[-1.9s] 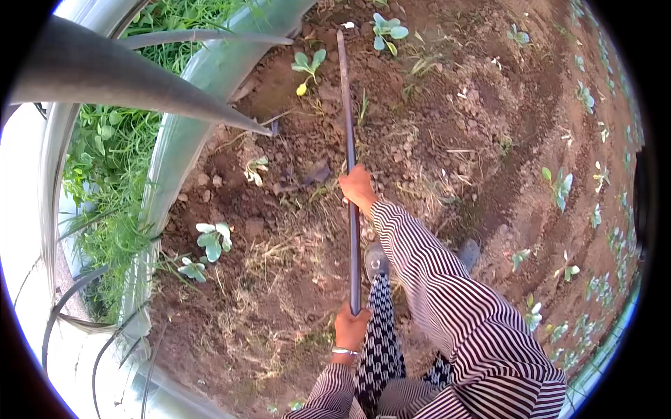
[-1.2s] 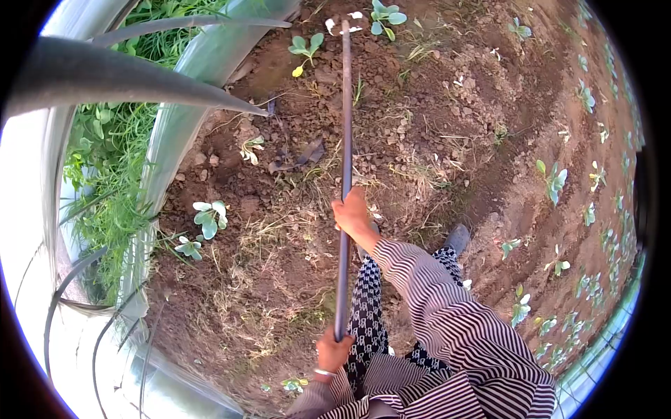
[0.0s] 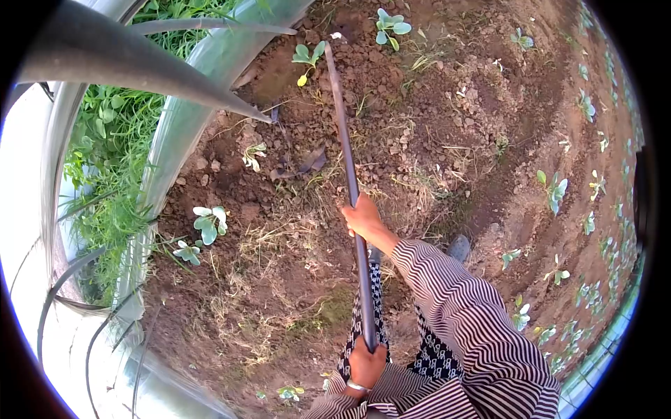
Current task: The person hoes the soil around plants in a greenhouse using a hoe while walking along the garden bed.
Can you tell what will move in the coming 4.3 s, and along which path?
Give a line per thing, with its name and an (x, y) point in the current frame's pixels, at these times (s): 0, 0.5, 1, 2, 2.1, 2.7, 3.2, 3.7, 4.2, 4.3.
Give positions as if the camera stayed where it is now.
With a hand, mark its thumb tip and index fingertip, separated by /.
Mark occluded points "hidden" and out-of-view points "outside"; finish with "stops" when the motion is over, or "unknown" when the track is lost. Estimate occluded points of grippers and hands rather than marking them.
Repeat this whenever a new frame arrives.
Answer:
long-handled hoe: (350, 176) (342, 155) (373, 142) (374, 148) (377, 166) (393, 168) (481, 149) (534, 94) (507, 73) (509, 66)
left hand: (380, 344)/(372, 345) (384, 319)/(377, 319) (395, 322)/(387, 321) (400, 293)/(394, 305) (400, 318)/(393, 330) (419, 319)/(414, 328) (489, 316)/(487, 324) (529, 253)/(520, 251) (483, 225)/(473, 218) (491, 225)/(481, 219)
right hand: (344, 203)/(353, 201) (340, 183)/(347, 180) (364, 182)/(369, 176) (367, 175)/(371, 178) (370, 199)/(374, 203) (384, 201)/(386, 206) (501, 206)/(497, 198) (533, 109)/(536, 117) (505, 71)/(513, 78) (506, 62)/(515, 69)

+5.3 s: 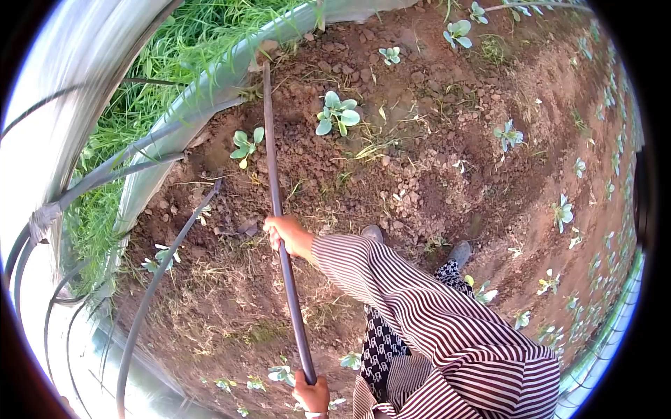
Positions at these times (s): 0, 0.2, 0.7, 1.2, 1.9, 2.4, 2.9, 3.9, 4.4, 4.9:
long-handled hoe: (276, 199) (317, 193) (383, 193) (386, 176) (387, 167) (423, 191) (518, 215) (484, 110) (511, 139) (512, 125)
left hand: (318, 375)/(304, 371) (330, 370)/(325, 372) (396, 355)/(388, 350) (387, 350)/(380, 349) (402, 339)/(392, 339) (425, 369)/(414, 370) (496, 364)/(486, 361) (501, 302)/(493, 303) (552, 298)/(546, 300) (563, 274)/(555, 278)
right hand: (266, 225)/(271, 227) (303, 224)/(308, 225) (373, 213)/(377, 215) (372, 208)/(375, 210) (375, 193)/(379, 196) (412, 225)/(420, 225) (487, 226)/(490, 231) (487, 133)/(488, 135) (514, 167)/(517, 166) (510, 151)/(512, 154)

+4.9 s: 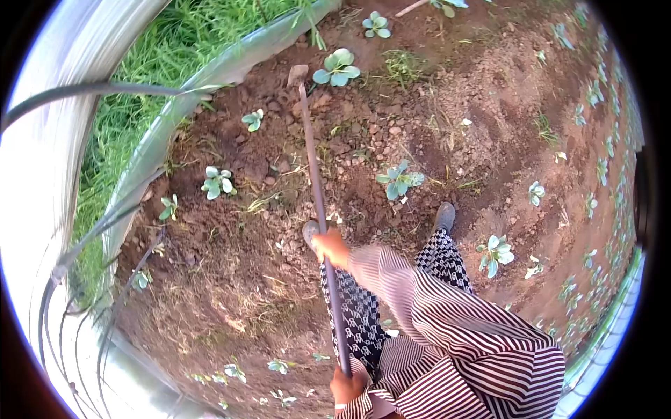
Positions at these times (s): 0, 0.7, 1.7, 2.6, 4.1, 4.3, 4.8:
long-handled hoe: (320, 207) (375, 110) (390, 157) (387, 155) (542, 153) (538, 137) (502, 109)
left hand: (355, 371)/(346, 370) (382, 285)/(374, 283) (392, 322)/(383, 321) (367, 323)/(361, 324) (540, 296)/(535, 293) (554, 284)/(552, 281) (558, 279)/(547, 284)
right hand: (312, 238)/(316, 240) (366, 137)/(369, 140) (378, 181)/(383, 184) (375, 185)/(381, 185) (522, 154)/(524, 162) (525, 142)/(523, 148) (511, 104)/(513, 109)

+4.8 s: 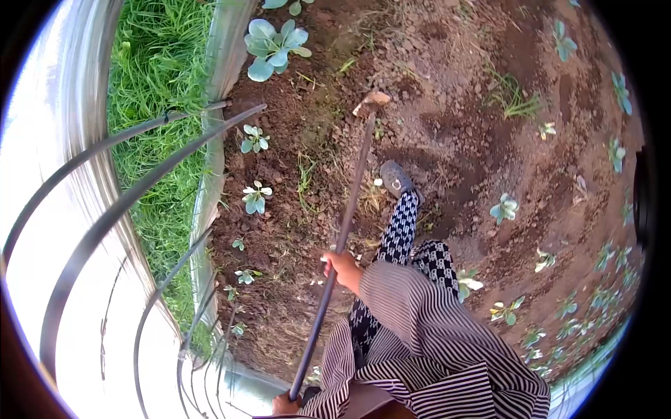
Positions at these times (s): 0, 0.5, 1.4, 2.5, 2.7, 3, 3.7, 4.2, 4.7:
long-handled hoe: (344, 233) (380, 194) (353, 163) (345, 171) (339, 155) (347, 87) (359, 79) (358, 74) (384, 85)
left hand: (300, 396)/(295, 394) (391, 391)/(382, 388) (487, 275)/(483, 278) (478, 296)/(470, 298) (481, 287)/(474, 289) (483, 236)/(478, 239) (488, 212)/(485, 215) (488, 217)/(487, 218) (504, 287)/(495, 289)
right hand: (325, 254)/(329, 257) (366, 235)/(377, 229) (370, 191)/(372, 183) (365, 212)/(369, 206) (360, 201)/(364, 193) (364, 125)/(366, 116) (376, 108)/(381, 109) (374, 103)/(380, 105) (400, 140)/(408, 134)

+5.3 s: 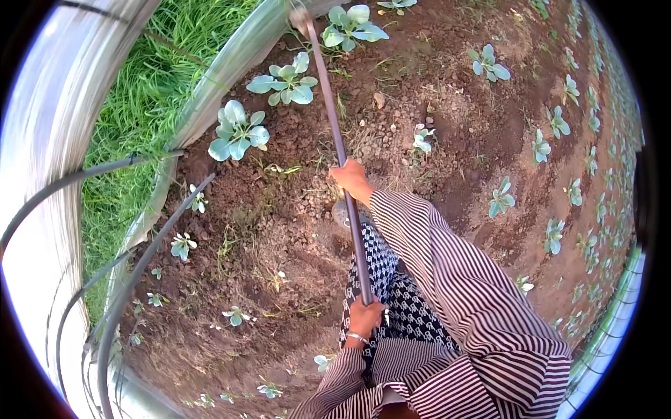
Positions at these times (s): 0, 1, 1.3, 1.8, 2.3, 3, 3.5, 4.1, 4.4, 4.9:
long-handled hoe: (341, 149) (347, 205) (353, 165) (347, 235) (328, 159) (345, 204) (366, 197) (343, 175) (335, 145) (340, 152)
left hand: (381, 311)/(375, 309) (325, 361)/(319, 357) (323, 326)/(317, 319) (322, 392)/(312, 384) (345, 325)/(341, 322) (339, 362)/(330, 357) (336, 361)/(329, 357) (370, 327)/(366, 329) (372, 299)/(367, 299) (368, 311)/(358, 306)
right hand: (335, 177)/(340, 179) (329, 239)/(335, 241) (333, 192)/(339, 195) (323, 275)/(332, 275) (319, 192)/(326, 189) (329, 231)/(335, 234) (340, 244)/(348, 241) (338, 204)/(342, 207) (331, 174)/(334, 172) (332, 183)/(336, 179)

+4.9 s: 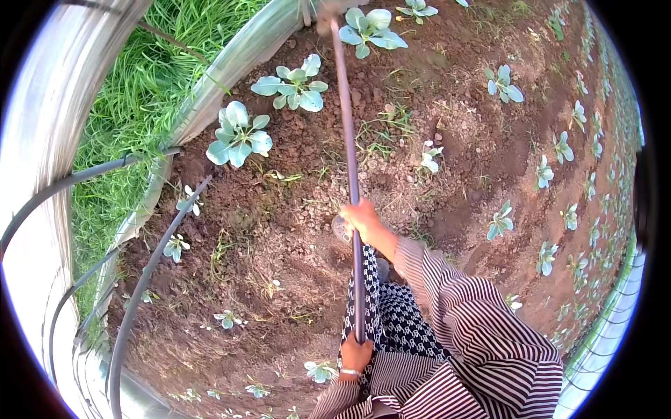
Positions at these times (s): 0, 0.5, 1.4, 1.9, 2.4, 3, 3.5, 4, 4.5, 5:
long-handled hoe: (353, 178) (363, 201) (322, 162) (409, 164) (439, 74) (442, 74) (443, 94) (452, 121) (447, 91) (442, 64)
left hand: (369, 339)/(359, 332) (372, 356)/(365, 352) (314, 350)/(307, 349) (330, 347)/(323, 339) (452, 226)/(446, 228) (472, 234)/(465, 237) (481, 263)/(471, 264) (484, 277)/(469, 274) (490, 234)/(476, 233) (477, 212)/(473, 212)
right hand: (344, 212)/(347, 208) (354, 234)/(356, 233) (306, 209)/(316, 210) (380, 192)/(393, 202) (437, 91)/(440, 94) (445, 92)/(450, 96) (441, 121)/(447, 124) (446, 147)/(451, 148) (440, 111)/(444, 116) (437, 85)/(439, 90)

